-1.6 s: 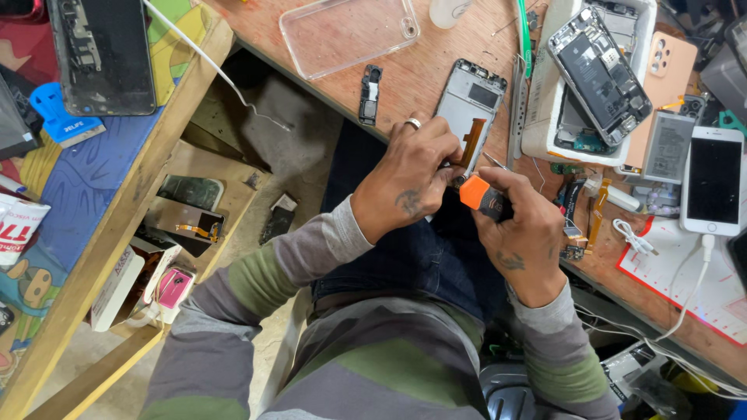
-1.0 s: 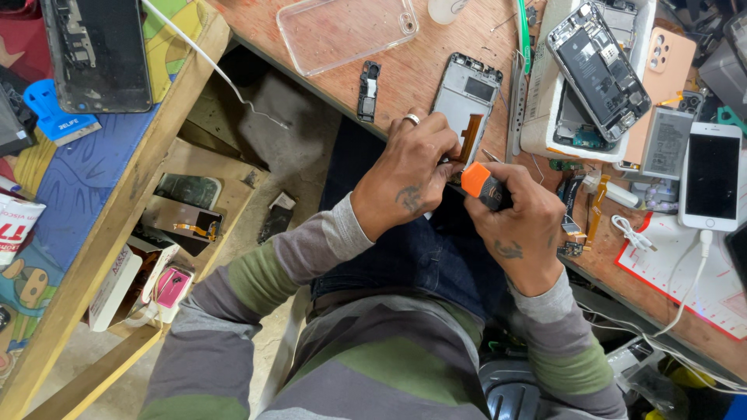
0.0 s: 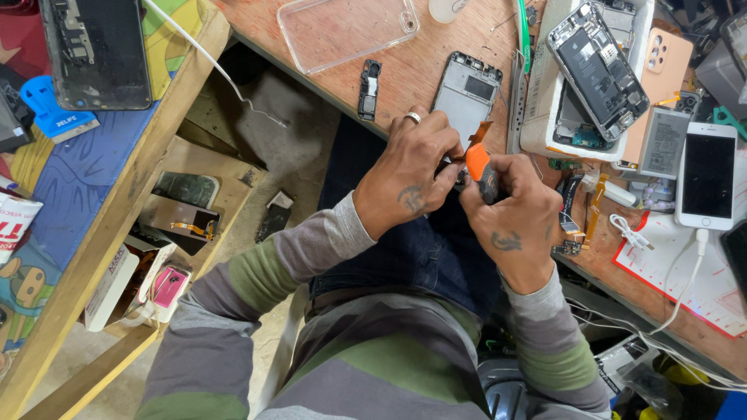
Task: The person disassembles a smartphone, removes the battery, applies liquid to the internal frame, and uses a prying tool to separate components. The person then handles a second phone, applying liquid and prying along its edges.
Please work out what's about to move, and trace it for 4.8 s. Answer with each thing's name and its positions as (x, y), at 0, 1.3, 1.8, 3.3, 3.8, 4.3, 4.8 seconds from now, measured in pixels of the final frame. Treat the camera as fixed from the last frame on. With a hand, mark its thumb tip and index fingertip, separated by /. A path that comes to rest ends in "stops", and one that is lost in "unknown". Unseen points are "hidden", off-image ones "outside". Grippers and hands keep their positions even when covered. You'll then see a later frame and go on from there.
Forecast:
black and orange prying tool: (484, 175) (499, 181) (483, 166) (487, 156) (498, 154) (506, 154) (516, 159)
amber flex ribbon cable: (476, 139) (456, 139) (462, 137) (466, 152) (478, 132) (486, 128) (500, 134)
left hand: (456, 169)/(455, 157) (435, 166)/(444, 158) (449, 166)/(454, 151) (456, 181)/(468, 133) (454, 184)/(470, 136) (464, 183)/(475, 138) (465, 185)/(481, 142)
right hand: (473, 180)/(489, 164) (476, 179)/(479, 163) (461, 178)/(483, 173) (464, 173)/(485, 170) (472, 165)/(481, 159) (476, 166)/(487, 170) (481, 172)/(492, 181)

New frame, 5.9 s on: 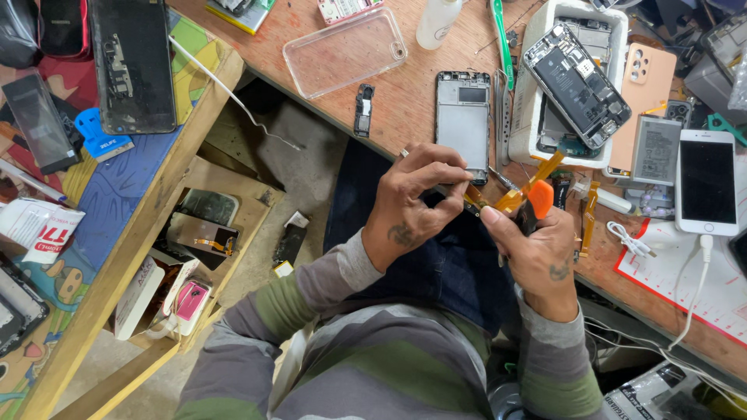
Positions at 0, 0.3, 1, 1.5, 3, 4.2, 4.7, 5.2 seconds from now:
black and orange prying tool: (529, 213) (536, 209) (532, 260) (558, 227) (316, 263) (327, 275) (490, 192) (534, 160)
amber flex ribbon cable: (517, 195) (519, 190) (502, 249) (464, 208) hidden hidden hidden hidden
left hand: (462, 187)/(463, 175) (454, 184)/(457, 181) (467, 235)/(471, 205) (441, 209)/(441, 197) (170, 237)/(157, 237) (156, 326)/(142, 330) (307, 232)/(304, 222) (429, 166)/(419, 163)
right hand: (488, 213)/(494, 225) (494, 210)/(499, 221) (500, 214)/(513, 212) (520, 204)/(522, 210) (296, 271)/(293, 257) (307, 282)/(304, 272) (464, 217)/(482, 163) (516, 179)/(547, 148)

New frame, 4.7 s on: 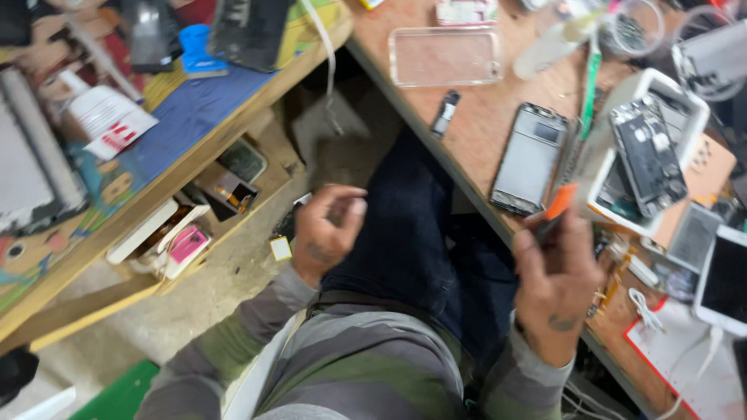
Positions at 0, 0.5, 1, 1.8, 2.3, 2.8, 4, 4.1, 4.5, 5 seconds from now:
black phone with exposed grey inner frame: (529, 160) (529, 160) (504, 159) (506, 157) (520, 142) (539, 176) (495, 201) (496, 201) (490, 199) (490, 197)
black and orange prying tool: (551, 219) (593, 206) (605, 212) (599, 209) (595, 208) (605, 207) (645, 253) (637, 252) (628, 235) (617, 235)
left hand: (352, 207)/(352, 197) (499, 181)/(492, 175) (478, 178)/(473, 157) (475, 177)/(467, 156) (496, 174)/(486, 149) (542, 186)/(536, 157) (523, 220)/(542, 135) (521, 220)/(537, 143) (513, 219)/(527, 157) (507, 217)/(522, 153)
right hand: (517, 236)/(552, 192) (571, 218)/(608, 200) (582, 231)/(623, 198) (548, 236)/(560, 211) (564, 187)/(561, 164) (562, 200)/(552, 201) (590, 224)/(611, 211) (581, 228)/(603, 213) (577, 216)/(589, 202) (566, 210)/(579, 198)

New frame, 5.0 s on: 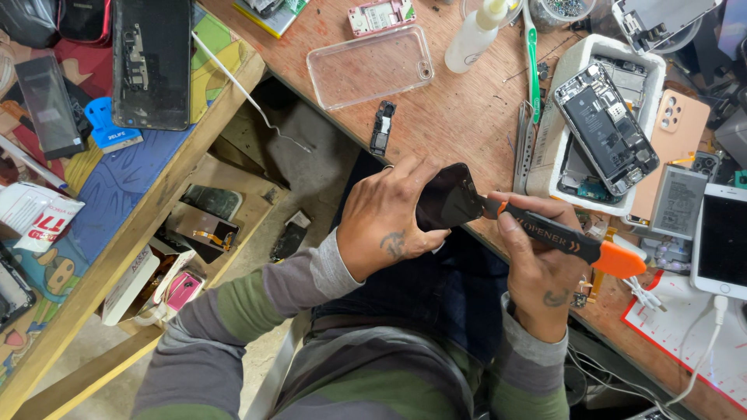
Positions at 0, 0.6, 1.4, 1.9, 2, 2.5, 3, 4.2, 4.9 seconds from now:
black phone with exposed grey inner frame: (444, 201) (441, 199) (435, 206) (429, 208) (429, 208) (433, 211) (430, 218) (403, 203) (400, 218)
black and orange prying tool: (561, 237) (533, 248) (553, 234) (550, 248) (550, 248) (561, 252) (567, 254) (528, 157) (484, 127)
left hand: (444, 237)/(445, 166) (442, 229)/(434, 168) (442, 233)/(440, 170) (447, 242)/(428, 169) (447, 242)/(430, 171) (450, 242)/(432, 176) (452, 242)/(437, 177) (435, 228)/(400, 169) (400, 197)/(386, 211)
right hand: (506, 216)/(518, 201) (493, 213)/(509, 203) (495, 214)/(509, 203) (499, 226)/(509, 214) (498, 226)/(509, 214) (511, 229)/(519, 221) (512, 237)/(520, 227) (480, 181)/(509, 136) (462, 158)/(475, 123)

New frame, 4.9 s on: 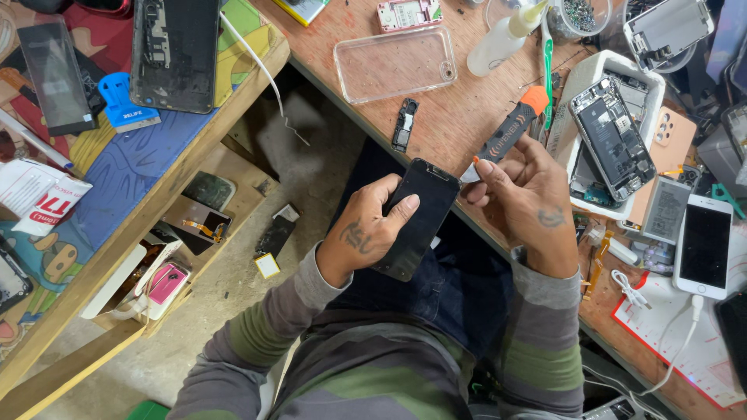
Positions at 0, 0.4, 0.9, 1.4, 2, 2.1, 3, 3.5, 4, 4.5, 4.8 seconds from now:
squeeze bottle with needle tip: (502, 43) (502, 43) (500, 37) (541, 219) (542, 228) (542, 227) (539, 223) (530, 214) (518, 203) (515, 200) (555, 168)
left hand: (418, 198)/(400, 211) (416, 197)/(405, 210) (419, 199)/(409, 209) (418, 197)/(412, 203) (420, 195)/(413, 202) (419, 195)/(413, 202) (421, 193)/(411, 199) (421, 194)/(413, 194) (420, 194)/(413, 196) (419, 194)/(414, 192) (418, 193)/(412, 184)
right hand: (482, 163)/(492, 129) (518, 144)/(537, 119) (478, 46)/(517, 17) (523, 222)/(550, 191) (523, 233)/(546, 202) (522, 233)/(544, 202) (517, 230)/(540, 198) (508, 221)/(530, 189) (494, 209)/(517, 178) (496, 207)/(521, 179) (579, 167)/(578, 146)

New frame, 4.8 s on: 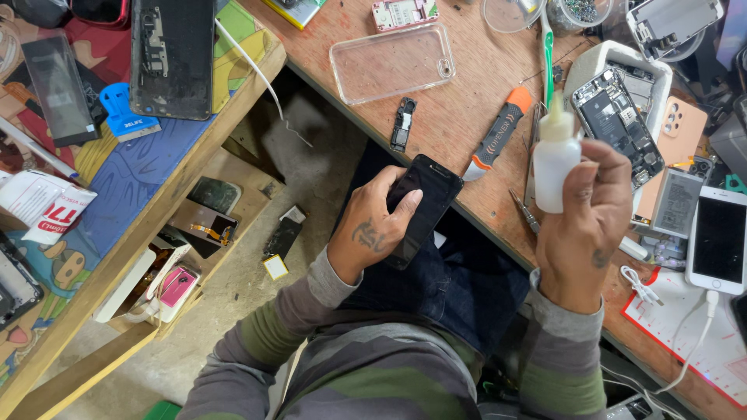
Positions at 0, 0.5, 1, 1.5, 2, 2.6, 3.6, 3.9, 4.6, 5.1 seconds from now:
black phone with exposed grey inner frame: (419, 211) (421, 210) (425, 212) (432, 222) (439, 226) (443, 220) (451, 213) stops
black and orange prying tool: (498, 133) (498, 133) (498, 133) (560, 134) (586, 240) (567, 244) (598, 213) (594, 214) (584, 212) (589, 221)
squeeze bottle with needle tip: (556, 163) (485, 93) stops
left hand: (419, 192)/(414, 183) (421, 193)/(415, 178) (425, 193)/(420, 180) (434, 203)/(430, 186) (441, 212)/(439, 185) (467, 254)/(438, 184) (457, 239)/(452, 179) (456, 240)/(453, 180) (453, 236)/(455, 171) (452, 231)/(456, 171)
right hand: (580, 161)/(579, 141) (478, 100)/(515, 76) (487, 152)/(516, 123) (510, 158)/(533, 137) (498, 209)/(504, 196) (481, 207)/(493, 196) (506, 197)/(509, 186) stops

